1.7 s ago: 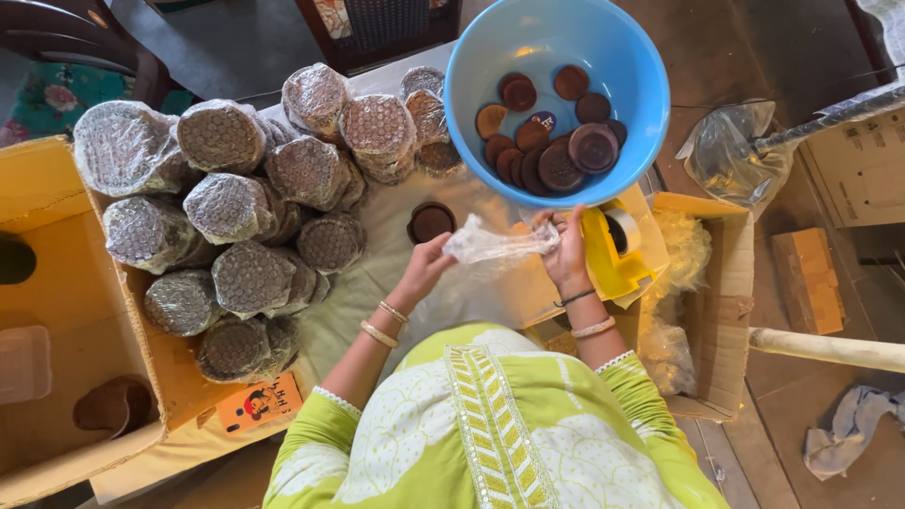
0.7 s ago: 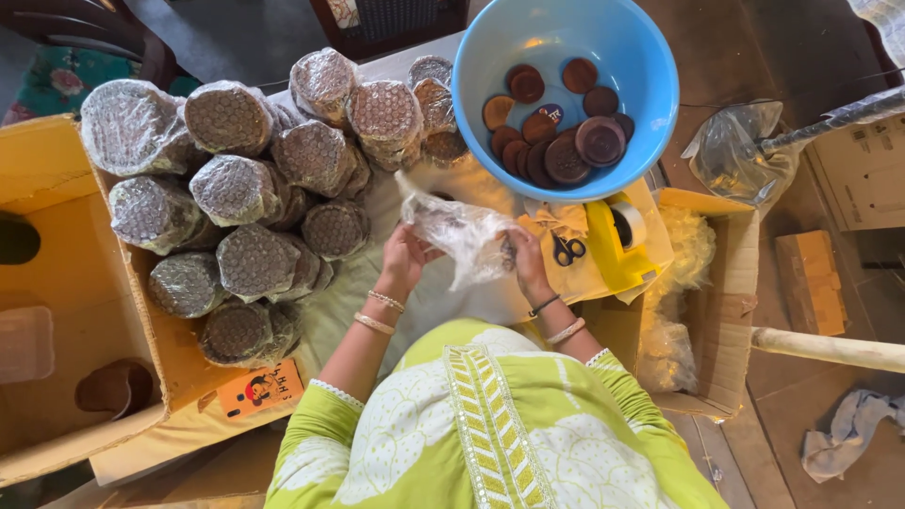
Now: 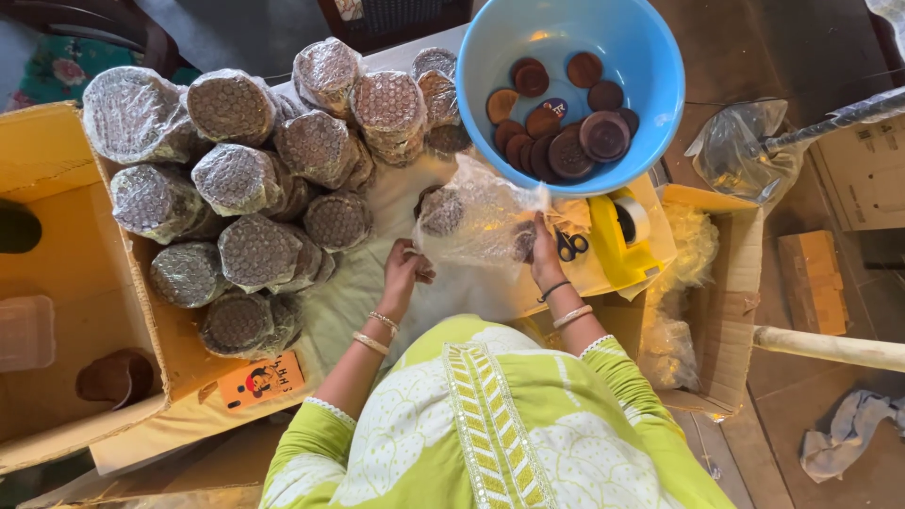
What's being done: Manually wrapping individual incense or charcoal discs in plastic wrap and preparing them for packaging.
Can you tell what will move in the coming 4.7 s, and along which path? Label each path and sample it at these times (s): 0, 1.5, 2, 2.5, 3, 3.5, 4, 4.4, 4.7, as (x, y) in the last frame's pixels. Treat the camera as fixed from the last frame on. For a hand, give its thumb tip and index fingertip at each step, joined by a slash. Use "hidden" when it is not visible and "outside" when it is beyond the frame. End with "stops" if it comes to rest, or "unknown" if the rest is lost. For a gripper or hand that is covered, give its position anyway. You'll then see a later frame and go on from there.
left hand: (420, 255)/(417, 245) (484, 248)/(496, 223) (494, 238)/(489, 207) (494, 233)/(488, 204) (512, 262)/(526, 238) (511, 276)/(521, 233) (510, 282)/(518, 243) (512, 280)/(523, 245) (508, 283)/(521, 251)
right hand: (542, 213)/(519, 227) (524, 251)/(520, 246) (537, 248)/(539, 237) (527, 254)/(526, 260) (512, 281)/(514, 290) (529, 262)/(532, 272) (551, 251)/(556, 248) stops

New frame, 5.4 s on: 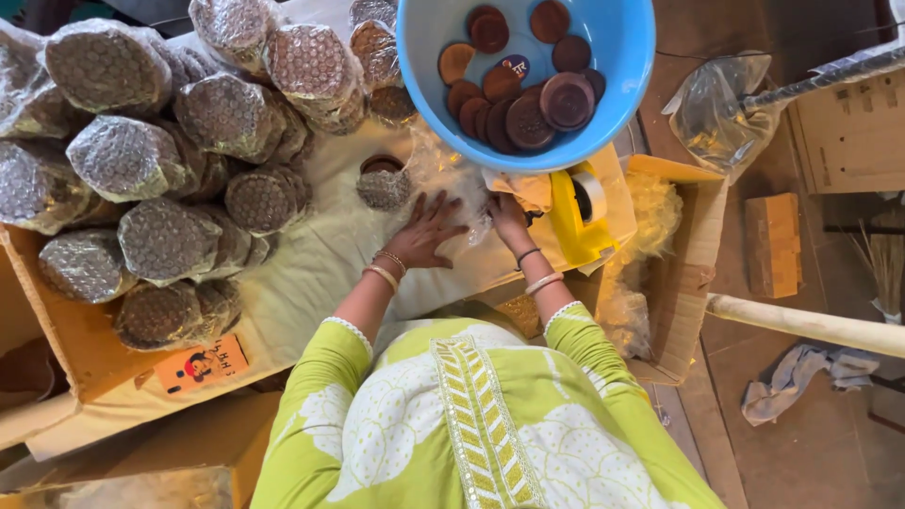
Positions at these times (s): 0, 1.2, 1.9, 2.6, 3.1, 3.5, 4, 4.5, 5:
clear bubble wrap sheet: (436, 195) (441, 202) (433, 208) (433, 221) (433, 227) (441, 220) (437, 218) (433, 215) (429, 223)
left hand: (451, 269)/(469, 228) (465, 256)/(467, 216) (470, 240)/(468, 205) (459, 226)/(460, 194) (463, 228)/(459, 197) (455, 235)/(473, 215) (476, 253)/(478, 213) (466, 221)/(461, 185) (473, 251)/(463, 207)
right hand: (486, 200)/(489, 194) (500, 209)/(501, 210) (489, 211)/(497, 192) (444, 271)/(452, 280) (471, 276)/(484, 276) (529, 202)/(519, 183) (512, 184)/(522, 172) (466, 259)/(466, 236) (508, 239)/(509, 234)

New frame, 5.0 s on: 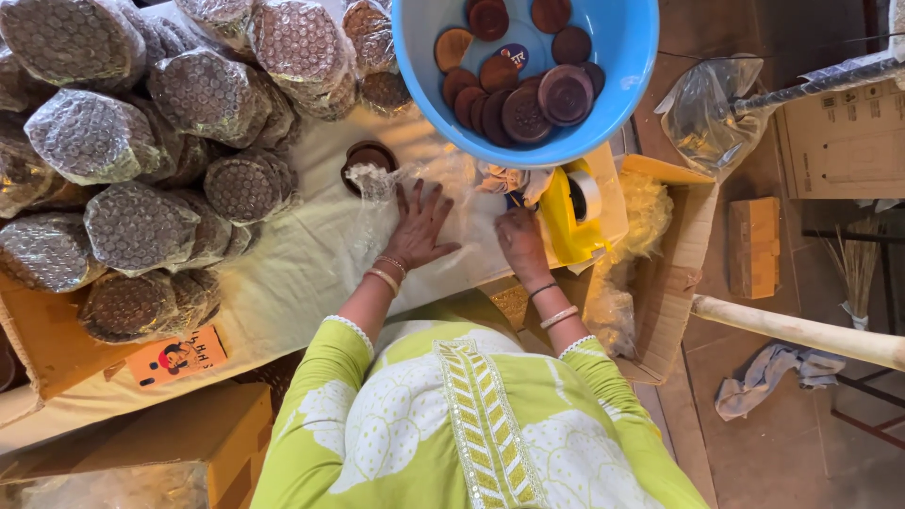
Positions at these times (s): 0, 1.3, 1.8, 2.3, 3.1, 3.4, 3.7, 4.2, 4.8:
blue-handled scissors: (515, 204) (509, 279) (484, 291) (480, 283) (477, 267) (480, 268) (478, 261) (477, 253) (474, 243)
left hand: (457, 245)/(448, 200) (472, 238)/(451, 188) (467, 243)/(452, 193) (464, 242)/(453, 195) (465, 250)/(451, 201) (469, 249)/(449, 207) (469, 250)/(458, 207) (470, 252)/(465, 204) (470, 256)/(470, 209)
right hand: (494, 234)/(495, 230) (504, 290)/(507, 267) (481, 299)/(478, 284) (472, 292)/(477, 275) (466, 277)/(477, 262) (470, 279)/(483, 258) (479, 277)/(485, 251) (469, 269)/(482, 247) (472, 255)/(478, 230)

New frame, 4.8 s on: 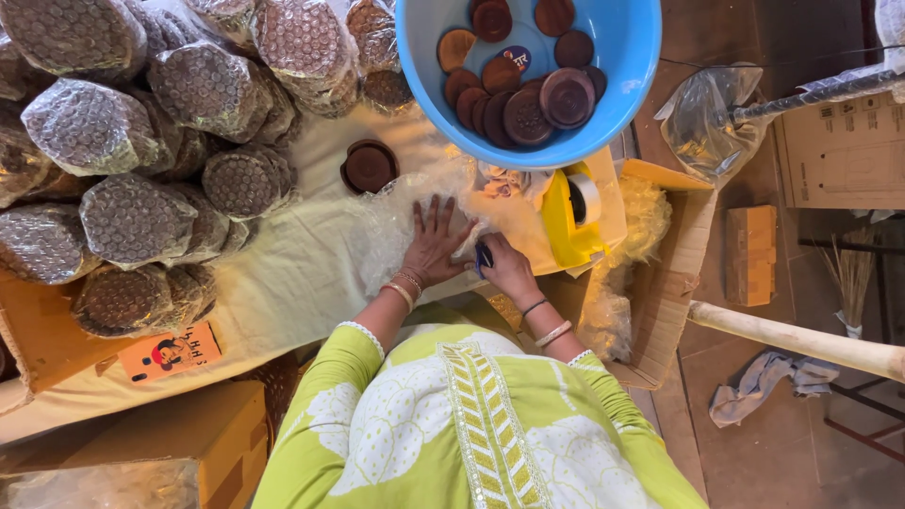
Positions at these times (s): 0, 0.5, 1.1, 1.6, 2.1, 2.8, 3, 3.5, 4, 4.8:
blue-handled scissors: (479, 252) (480, 242) (477, 226) (481, 228) (472, 219) (475, 201) (474, 199) (463, 187) (467, 183) (480, 188)
left hand: (474, 265)/(476, 217) (470, 264)/(474, 219) (471, 263)/(464, 215) (470, 263)/(456, 224) (467, 261)/(463, 220) (464, 264)/(466, 222) (463, 264)/(466, 222) (463, 263)/(464, 223) (463, 263)/(463, 224) (453, 249)/(451, 215)
right hand: (476, 263)/(484, 238) (480, 251)/(483, 229) (466, 239)/(476, 218) (466, 241)/(477, 227) (460, 233)/(477, 220) (461, 212)/(475, 201) (460, 209)/(475, 202) (450, 206)/(469, 196) (451, 198)/(473, 194) (476, 200)/(487, 175)

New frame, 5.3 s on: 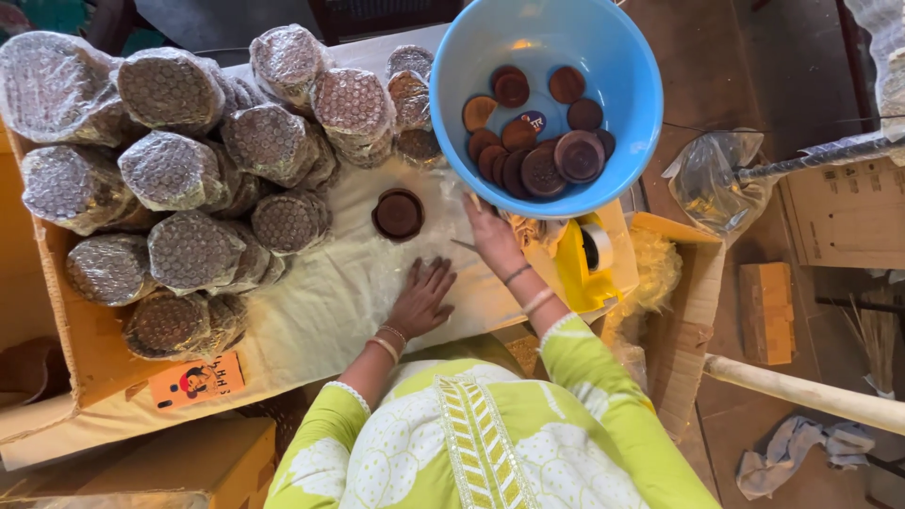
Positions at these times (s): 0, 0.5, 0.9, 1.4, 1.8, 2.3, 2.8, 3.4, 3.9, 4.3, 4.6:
clear bubble wrap sheet: (417, 257) (417, 260) (417, 264) (417, 263) (425, 263) (414, 268) (395, 279) (379, 287) (383, 285) (418, 276) (418, 255)
small bubble wrap offcut: (460, 198) (462, 200) (567, 302) (635, 355) hidden hidden hidden hidden hidden hidden hidden
left hand: (451, 310)/(451, 272) (454, 310)/(453, 274) (456, 310)/(454, 274) (458, 308)/(458, 275) (459, 309)/(458, 275) (444, 327)/(456, 289) (431, 327)/(428, 286) (421, 331)/(411, 330) (422, 323)/(431, 306) (422, 340)/(433, 311) (407, 290)/(402, 266)
right hand: (478, 218)/(466, 197) (460, 213)/(468, 211) (560, 304)/(568, 300) (660, 357)/(662, 351) (601, 303)/(594, 292) (609, 286)/(605, 282) (552, 305)/(562, 302) (454, 279)/(458, 254) (419, 257)/(423, 248) (448, 251)/(449, 241) (448, 231)/(454, 220)

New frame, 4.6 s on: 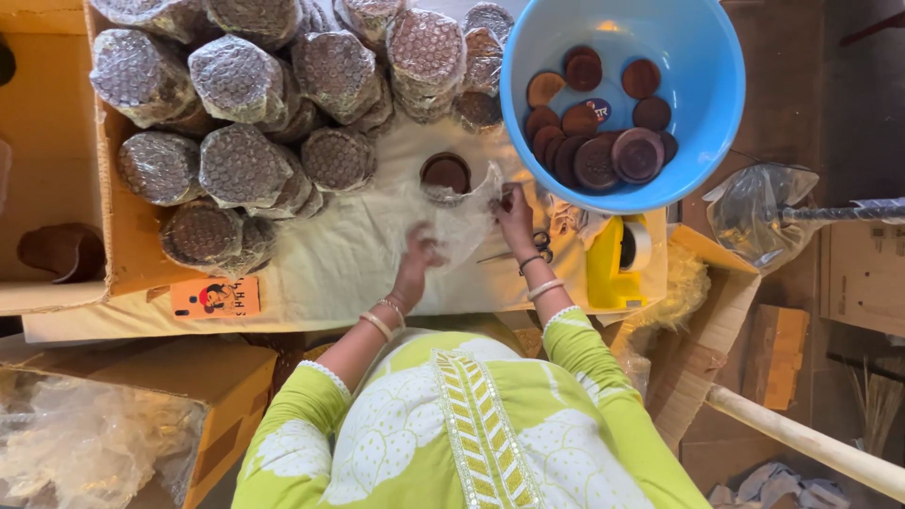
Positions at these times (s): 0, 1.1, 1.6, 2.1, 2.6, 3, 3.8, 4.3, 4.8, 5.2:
clear bubble wrap sheet: (455, 219) (471, 207) (463, 209) (465, 211) (465, 213) stops
blue-handled scissors: (529, 250) hidden (524, 259) (541, 281) (522, 313) (519, 302) (538, 251) (543, 244) (557, 237) (552, 231)
left hand: (440, 251)/(438, 227) (482, 253)/(487, 213) (490, 257)/(498, 211) (488, 257)/(511, 233) (491, 258)/(514, 234) (489, 259)/(513, 236) (483, 262)/(505, 244) stops
right hand: (490, 202)/(499, 192) (498, 237)/(500, 201) (539, 276)/(535, 254) (539, 295)/(550, 270) (523, 319)/(521, 304) (519, 308)/(518, 294) (534, 256)/(552, 236) (529, 266)/(536, 245) (541, 257)/(541, 251) (546, 252)/(545, 248)

